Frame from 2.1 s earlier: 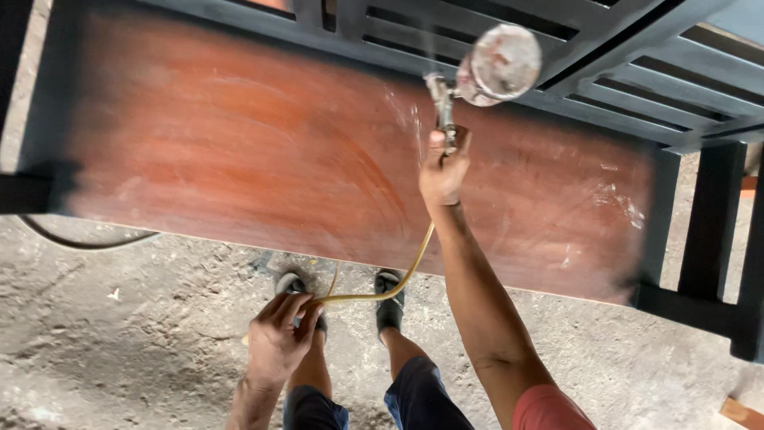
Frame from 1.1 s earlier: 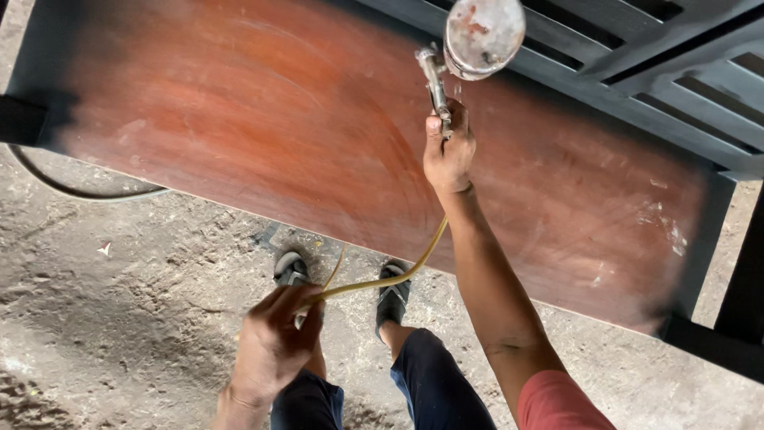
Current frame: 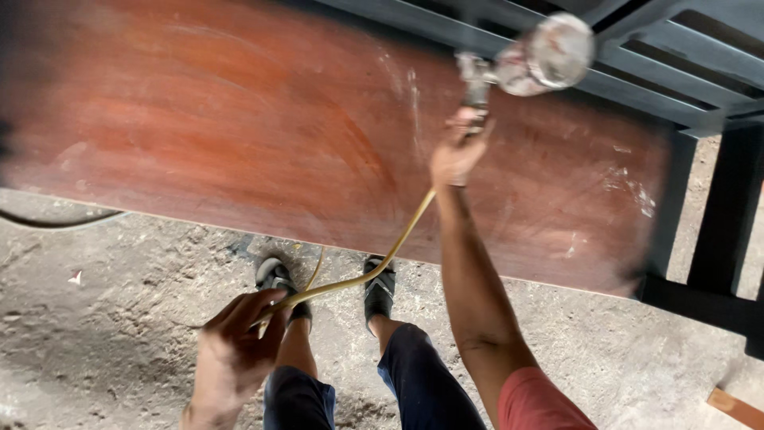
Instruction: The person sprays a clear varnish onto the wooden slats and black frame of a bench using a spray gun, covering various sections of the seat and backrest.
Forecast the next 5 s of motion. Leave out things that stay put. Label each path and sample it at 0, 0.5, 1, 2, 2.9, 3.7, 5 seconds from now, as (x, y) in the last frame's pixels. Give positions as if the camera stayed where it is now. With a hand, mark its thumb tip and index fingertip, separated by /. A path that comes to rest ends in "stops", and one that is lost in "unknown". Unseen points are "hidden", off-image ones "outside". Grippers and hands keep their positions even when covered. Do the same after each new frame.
metal spray gun with paint cup: (513, 72) (556, 100) (617, 214) (671, 3) outside (436, 164) outside
yellow air hose: (370, 276) (407, 290) (441, 331) (507, 257) (462, 243) (339, 407) outside
left hand: (286, 310)/(283, 293) (326, 320)/(323, 303) (359, 308)/(362, 294) (412, 276)/(407, 260) (361, 307)/(356, 293) (211, 426)/(201, 412) outside
right hand: (467, 112)/(467, 112) (511, 133)/(506, 136) (569, 243)/(555, 220) (616, 74)/(598, 66) outside (412, 218)/(405, 221) (67, 49)/(108, 49)

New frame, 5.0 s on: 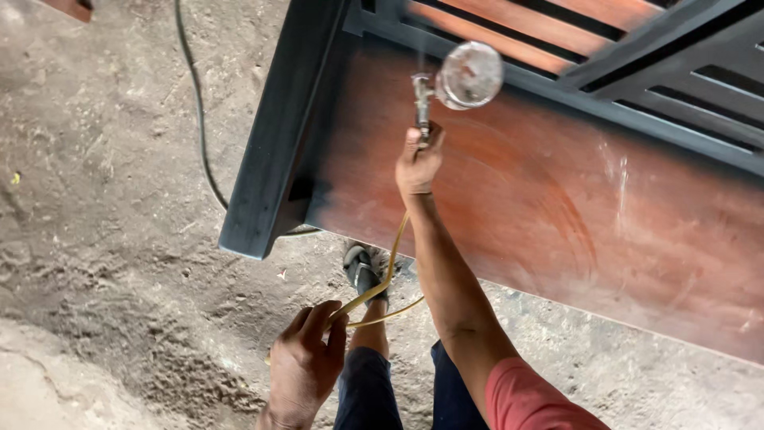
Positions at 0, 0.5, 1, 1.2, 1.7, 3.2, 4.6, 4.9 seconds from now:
metal spray gun with paint cup: (446, 90) (542, 124) (499, 110) (444, 98) (560, 171) (716, 170) outside (653, 172)
yellow air hose: (382, 287) (390, 276) (387, 279) (386, 286) (420, 324) (474, 341) outside outside
left hand: (341, 316)/(338, 307) (340, 303)/(337, 292) (337, 300)/(334, 289) (331, 304)/(328, 292) (361, 327)/(364, 315) (402, 342)/(403, 329) (553, 370)/(556, 345) (596, 384)/(582, 367)
right hand: (413, 130)/(424, 124) (501, 146)/(497, 150) (460, 141)/(455, 142) (413, 139)/(414, 142) (513, 180)/(510, 185) (640, 187)/(624, 188) outside (616, 249)/(614, 220)

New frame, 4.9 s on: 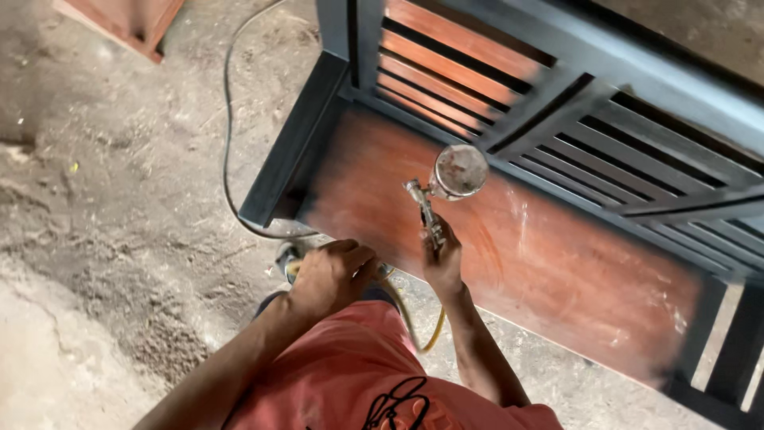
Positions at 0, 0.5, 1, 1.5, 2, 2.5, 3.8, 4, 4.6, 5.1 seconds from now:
metal spray gun with paint cup: (442, 189) (401, 210) (406, 208) (439, 181) (447, 126) (450, 124) (452, 95) (466, 97) (556, 144) (440, 95)
yellow air hose: (415, 340) (433, 339) (444, 334) (451, 324) (436, 278) (446, 278) (433, 282) (420, 285) (419, 294) (390, 271)
left hand: (379, 267)/(373, 257) (425, 272)/(424, 260) (433, 264)/(437, 243) (427, 270)/(419, 234) (389, 275)/(377, 274) (383, 267)/(375, 258) (363, 264)/(358, 255) (345, 250)/(340, 242) (338, 243)/(332, 230) (315, 253)/(310, 239)
right hand: (427, 229)/(429, 215) (405, 266)/(409, 268) (425, 256)/(416, 249) (436, 225)/(433, 213) (437, 162)/(438, 165) (438, 166)/(441, 165) (437, 140)/(435, 143) (443, 137)/(444, 143) (514, 168)/(514, 175) (410, 135)/(417, 140)

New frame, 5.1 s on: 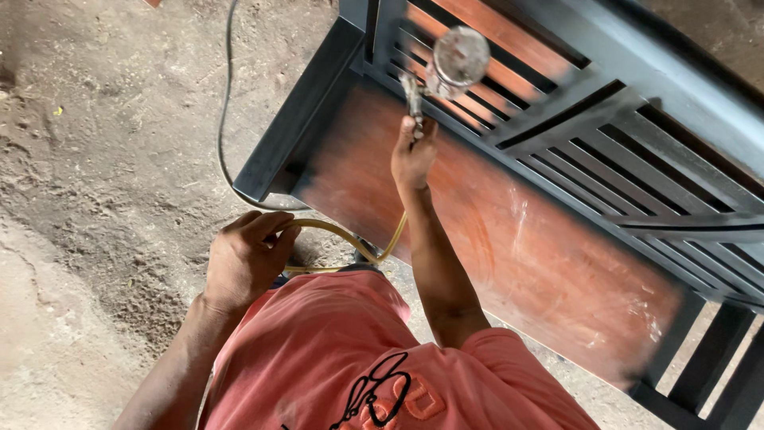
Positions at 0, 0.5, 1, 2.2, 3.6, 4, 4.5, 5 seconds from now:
metal spray gun with paint cup: (441, 79) (524, 131) (504, 108) (515, 95) (494, 75) (481, 77) (574, 131) (533, 95)
yellow air hose: (369, 254) (395, 273) (388, 265) (405, 264) (423, 262) (422, 261) (445, 284) (411, 271)
left hand: (294, 229)/(289, 215) (322, 229)/(319, 216) (319, 225)/(317, 213) (328, 221)/(324, 209) (356, 235)/(351, 226) (358, 239)/(355, 228) (380, 235)/(376, 224) (341, 229)/(335, 220)
right hand: (406, 118)/(413, 124) (481, 157)/(486, 161) (464, 137)/(464, 145) (476, 127)/(478, 129) (463, 122)/(469, 125) (448, 123)/(459, 120) (529, 162)/(528, 169) (488, 132)/(487, 138)

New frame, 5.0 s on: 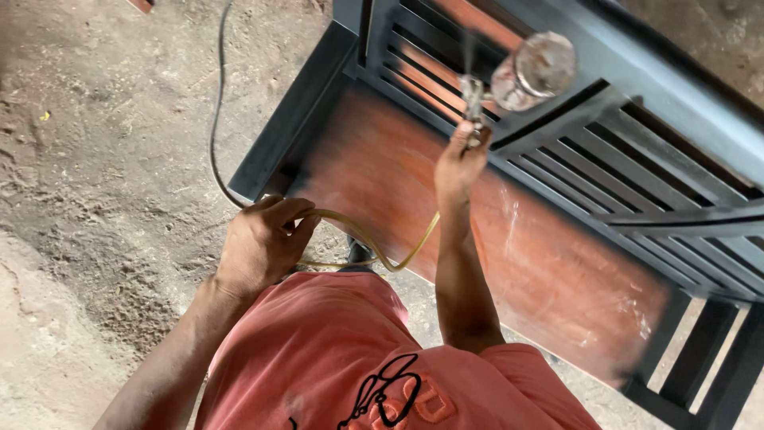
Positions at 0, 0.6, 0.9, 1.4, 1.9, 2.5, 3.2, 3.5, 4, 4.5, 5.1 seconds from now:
metal spray gun with paint cup: (509, 87) (531, 95) (587, 132) (464, 45) (568, 95) (547, 65) (572, 14) (621, 41) (560, 56) (538, 112) (606, 141)
yellow air hose: (384, 260) (403, 266) (412, 267) (383, 251) (419, 274) (410, 271) (417, 260) (416, 249) (365, 263) (371, 262) (452, 338)
left hand: (313, 219)/(308, 209) (332, 218)/(330, 205) (347, 215)/(347, 208) (307, 218)/(304, 207) (348, 215)/(346, 203) (328, 220)/(326, 208) (311, 195)/(313, 179) (316, 177)/(319, 165) (288, 182)/(292, 169) (315, 195)/(318, 180) (391, 232)/(395, 219)
right hand: (465, 124)/(466, 131) (487, 134)/(497, 134) (532, 154)/(530, 161) (426, 94)/(435, 95) (519, 138)/(519, 140) (508, 107)/(499, 118) (559, 37)/(532, 80) (605, 59)/(570, 101) (526, 87)/(503, 108) (484, 137)/(490, 143) (555, 178)/(549, 185)

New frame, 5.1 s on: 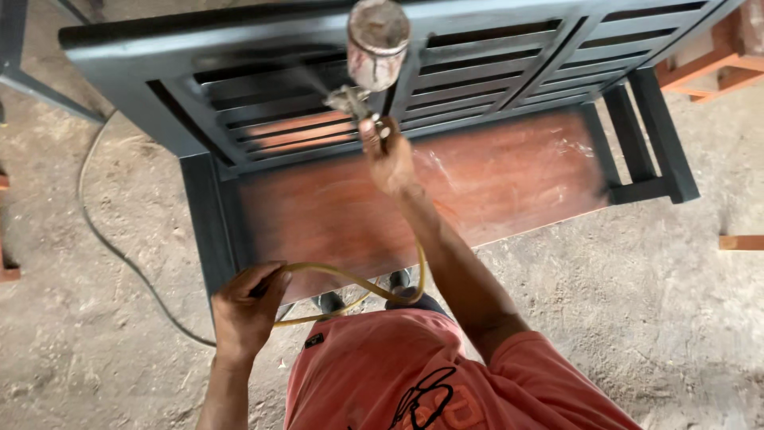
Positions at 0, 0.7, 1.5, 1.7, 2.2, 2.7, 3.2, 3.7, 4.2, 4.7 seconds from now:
metal spray gun with paint cup: (369, 75) (605, 24) (496, 40) (530, 47) (575, 53) (475, 67) (485, 89) (330, 97) (328, 112) (381, 103)
yellow air hose: (388, 295) (515, 226) (513, 231) (513, 223) (504, 207) (503, 225) (450, 233) (365, 254) (330, 266) (334, 270)
left hand: (285, 274)/(279, 264) (416, 210)/(414, 201) (420, 193)/(416, 183) (424, 191)/(420, 182) (424, 189)/(419, 180) (420, 191)/(416, 181) (377, 216)/(371, 206) (294, 255)/(287, 247) (263, 273)/(256, 268) (266, 288)/(261, 280)
right hand: (365, 128)/(370, 132) (600, 38)/(578, 73) (506, 73)/(493, 103) (515, 75)/(505, 94) (556, 65)/(553, 89) (477, 104)/(466, 121) (465, 123)/(464, 130) (324, 135)/(331, 138) (318, 152)/(330, 158) (366, 135)/(370, 143)

